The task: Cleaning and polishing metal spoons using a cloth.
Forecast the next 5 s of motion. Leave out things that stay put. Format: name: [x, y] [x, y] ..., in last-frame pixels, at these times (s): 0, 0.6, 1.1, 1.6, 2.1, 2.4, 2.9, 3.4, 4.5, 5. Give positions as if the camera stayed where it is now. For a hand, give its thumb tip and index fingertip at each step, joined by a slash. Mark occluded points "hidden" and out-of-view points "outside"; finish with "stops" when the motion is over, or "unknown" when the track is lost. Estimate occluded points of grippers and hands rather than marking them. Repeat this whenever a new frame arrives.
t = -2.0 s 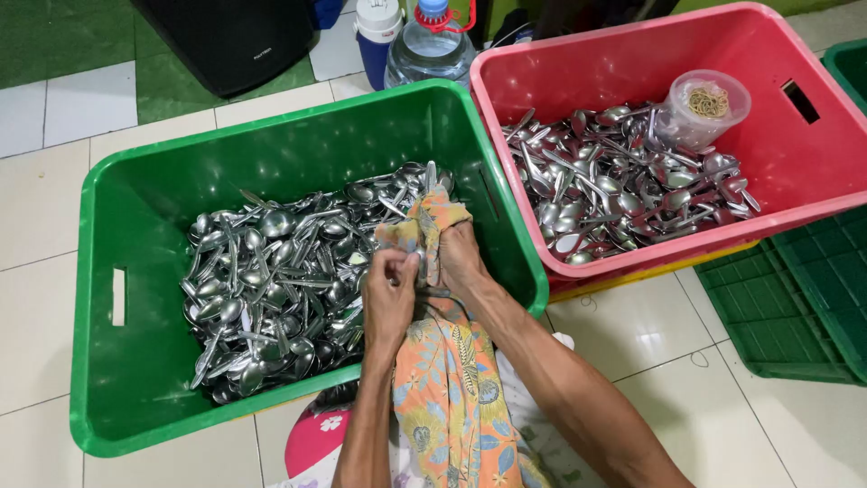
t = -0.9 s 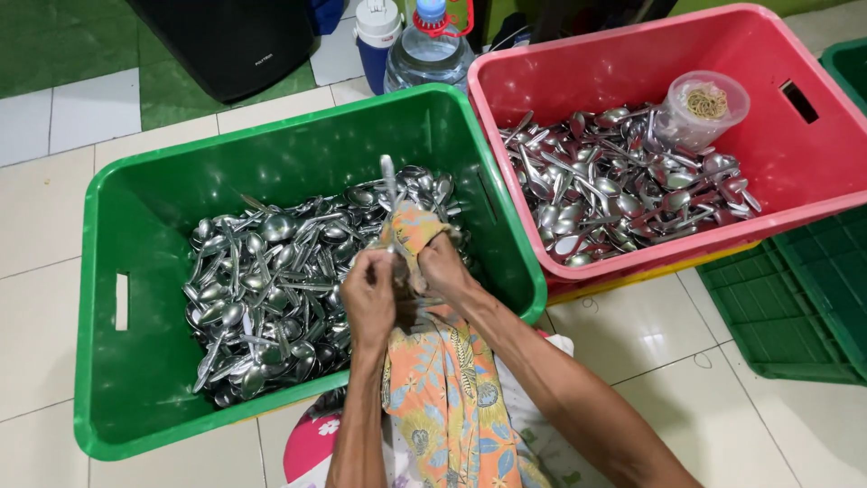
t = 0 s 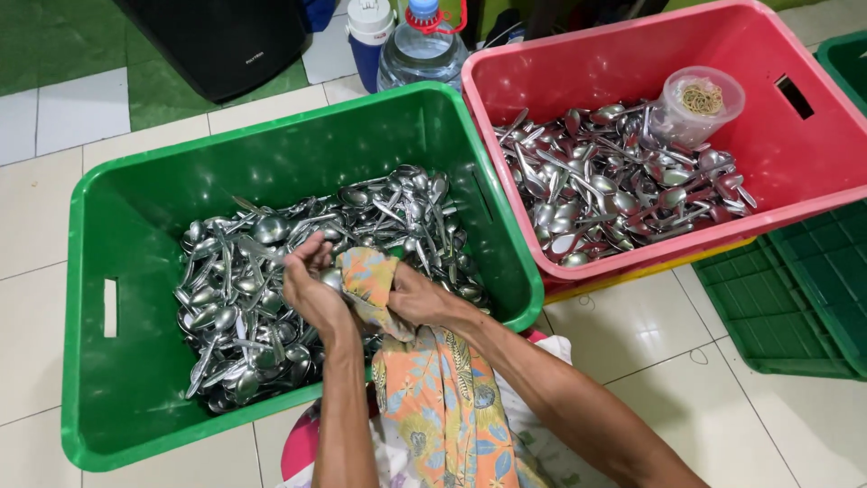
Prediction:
orange floral cloth: [428, 363] [430, 361] [438, 354] [439, 355] [445, 367] [438, 363] [433, 355] [433, 342] [430, 338] [432, 348]
metal spoon: [291, 263] [313, 231] [386, 182] [367, 185] [357, 196] [351, 202] [341, 212] [330, 232] [376, 242] [381, 220]
left hand: [294, 254]/[323, 239] [348, 238]/[361, 222] [398, 245]/[375, 229] [410, 271]/[375, 214] [436, 284]/[423, 236] [439, 292]/[428, 267] [372, 244]/[360, 231] [345, 251]/[348, 254] [362, 270]/[375, 269] [367, 254]/[373, 256]
right hand: [369, 295]/[346, 282] [392, 278]/[378, 251] [424, 253]/[415, 213] [415, 237]/[409, 237] [398, 246]/[395, 264] [406, 265]/[397, 252] [393, 248]/[381, 246] [420, 239]/[418, 238] [447, 204]/[452, 193] [395, 234]/[385, 220]

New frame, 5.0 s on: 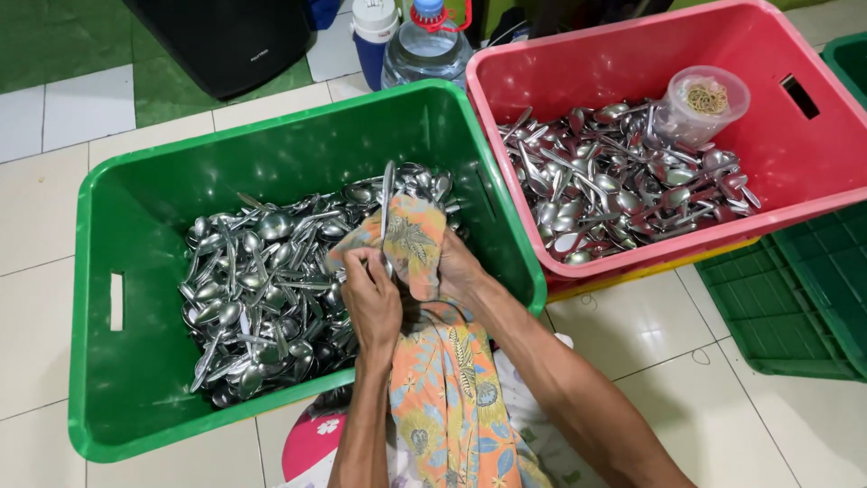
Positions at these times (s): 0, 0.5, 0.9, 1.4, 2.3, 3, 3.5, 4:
orange floral cloth: [436, 347] [441, 347] [440, 338] [436, 356] [432, 346] [434, 363] [435, 377] [437, 408]
metal spoon: [386, 220] [419, 263] [413, 254] [376, 219] [370, 256] [387, 244] [248, 269] [558, 112]
left hand: [371, 253]/[378, 255] [409, 262]/[416, 278] [398, 272]/[410, 282] [379, 255]/[384, 233] [351, 267]/[357, 255] [364, 261]/[374, 269] [210, 281]/[183, 284] [427, 165]/[411, 153]
right hand: [399, 233]/[389, 219] [438, 228]/[421, 233] [455, 204]/[440, 202] [393, 264]/[385, 246] [423, 225]/[415, 219] [396, 264]/[376, 256] [393, 304]/[404, 310] [387, 339]/[394, 329]

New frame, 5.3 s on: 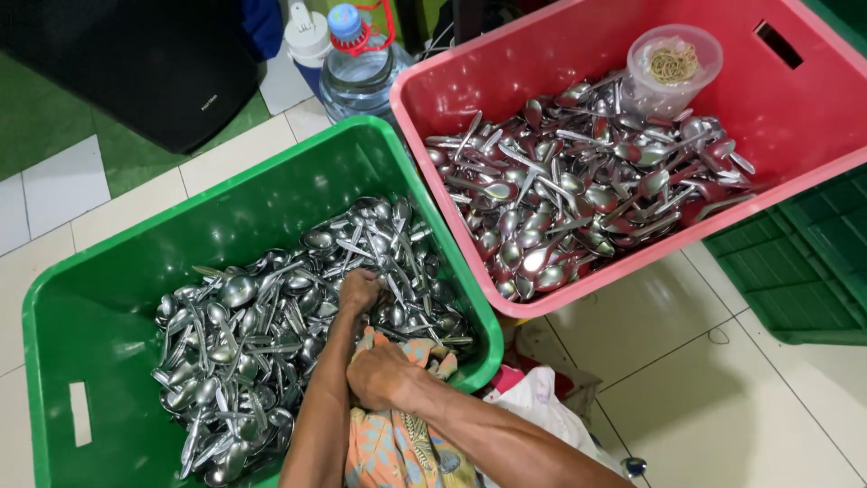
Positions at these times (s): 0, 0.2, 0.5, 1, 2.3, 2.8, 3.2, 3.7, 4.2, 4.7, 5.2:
orange floral cloth: [404, 431] [403, 430] [402, 426] [400, 440] [418, 427] [418, 408] [414, 410] [410, 414] [402, 423] stops
metal spoon: hidden hidden [356, 274] [321, 321] [351, 286] [362, 267] [351, 269] [348, 270] [300, 326] [258, 343] [275, 316]
left hand: [379, 283]/[374, 282] [386, 281]/[385, 285] [347, 264]/[352, 268] [303, 321]/[320, 311] [364, 319]/[366, 323] [381, 327]/[367, 331] [366, 335]/[351, 332] [351, 325]/[357, 331] [256, 319]/[294, 306] [185, 333]/[230, 303] [288, 314]/[327, 293]
right hand: [365, 390]/[375, 386] [364, 391]/[375, 386] [362, 386]/[371, 379] [355, 339]/[353, 358] [364, 302]/[353, 307] [383, 289]/[374, 294] [376, 293]/[368, 288] [377, 295]/[365, 298] [337, 343]/[336, 353] [341, 351]/[330, 352] [346, 337]/[337, 340]

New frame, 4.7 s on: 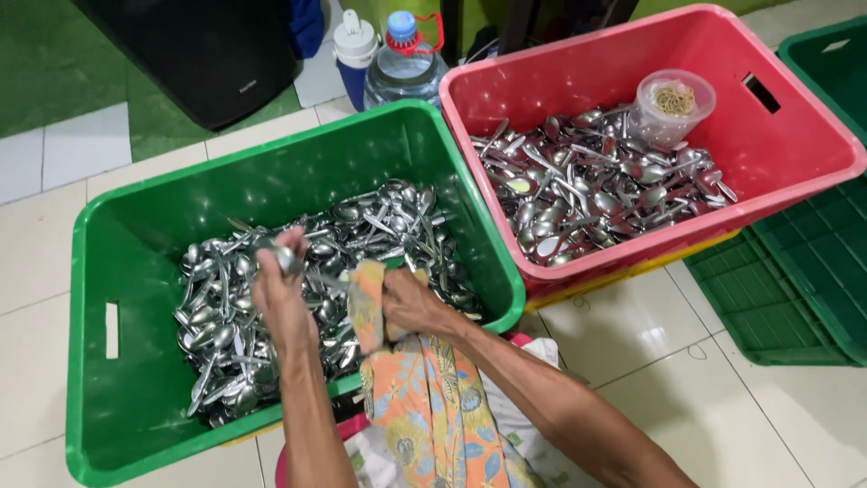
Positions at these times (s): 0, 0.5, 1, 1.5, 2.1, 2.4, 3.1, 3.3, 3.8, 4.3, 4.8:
orange floral cloth: [420, 377] [423, 374] [430, 362] [444, 383] [434, 358] [426, 375] [432, 357] [430, 358] [431, 359] [431, 356] [439, 368]
metal spoon: [314, 272] [325, 258] [405, 204] [404, 234] [402, 185] [333, 249] [403, 267] [404, 270] [401, 279] [403, 276] [392, 237]
left hand: [259, 249]/[296, 235] [341, 254]/[374, 245] [391, 278]/[366, 241] [434, 280]/[404, 241] [367, 261]/[374, 253] [346, 259]/[371, 249] [396, 282]/[408, 286] [394, 286]/[405, 300] [392, 294]/[406, 306] [396, 291]/[411, 304] [389, 277]/[401, 286]
right hand: [377, 299]/[365, 300] [382, 288]/[371, 292] [423, 259]/[413, 250] [409, 258]/[402, 262] [421, 239]/[409, 231] [380, 286]/[372, 284] [416, 252]/[408, 232] [418, 241]/[414, 231] [412, 246]/[402, 243] [425, 229]/[405, 242] [389, 273]/[388, 258]

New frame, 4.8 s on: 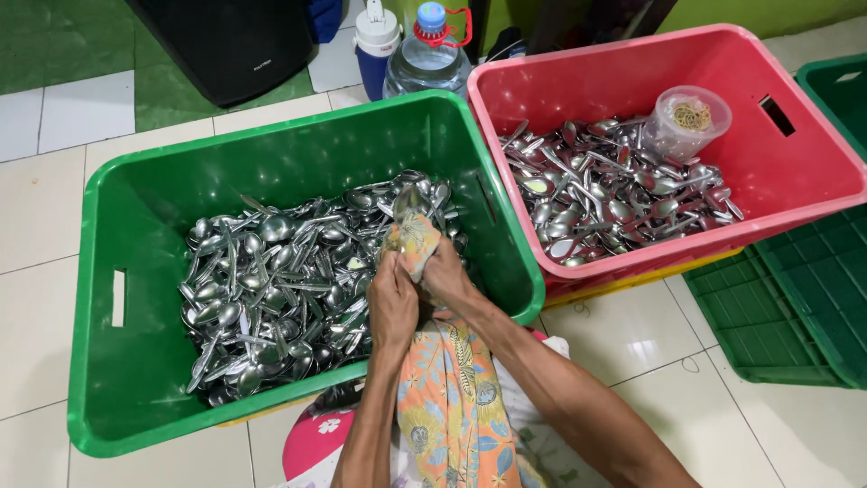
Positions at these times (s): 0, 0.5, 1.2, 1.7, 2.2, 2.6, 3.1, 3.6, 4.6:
orange floral cloth: [444, 358] [429, 369] [433, 350] [434, 361] [439, 348] [442, 349] [434, 363] [431, 370] [436, 360]
metal spoon: [406, 224] [392, 236] [372, 253] [406, 220] [448, 197] [446, 200] [371, 227] [316, 244] [350, 237]
left hand: [403, 264]/[414, 273] [349, 229]/[367, 217] [312, 256]/[331, 252] [369, 267]/[380, 263] [410, 255]/[390, 252] [415, 279]/[415, 290] [372, 244]/[401, 236] [322, 258]/[343, 261] [367, 245]/[389, 231]
right hand: [399, 260]/[398, 245] [385, 301]/[380, 291] [426, 228]/[415, 235] [391, 278]/[386, 266] [435, 242]/[420, 222] [442, 246]/[422, 228] [385, 280]/[382, 282] [377, 298]/[371, 301] [399, 267]/[390, 267]

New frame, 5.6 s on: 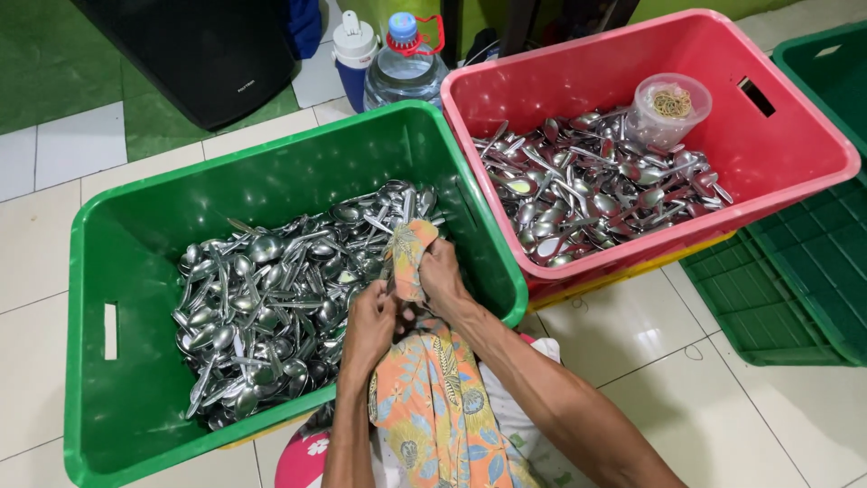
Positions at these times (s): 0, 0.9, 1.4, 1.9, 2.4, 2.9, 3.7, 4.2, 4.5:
metal spoon: [401, 237] [403, 238] [414, 280] [387, 229] [392, 225] [390, 229] [379, 230] stops
left hand: [393, 298]/[405, 298] [394, 293]/[406, 299] [400, 294]/[407, 303] [369, 280]/[385, 282] [375, 271]/[393, 284] [390, 282]/[386, 272] [391, 276]/[384, 276] stops
right hand: [409, 245]/[403, 240] [411, 255]/[400, 243] [439, 239]/[428, 225] [390, 272]/[381, 266] [395, 253]/[397, 264] [392, 264]/[388, 272] [390, 269]/[391, 268] [390, 276]/[392, 269] [394, 263]/[390, 262]

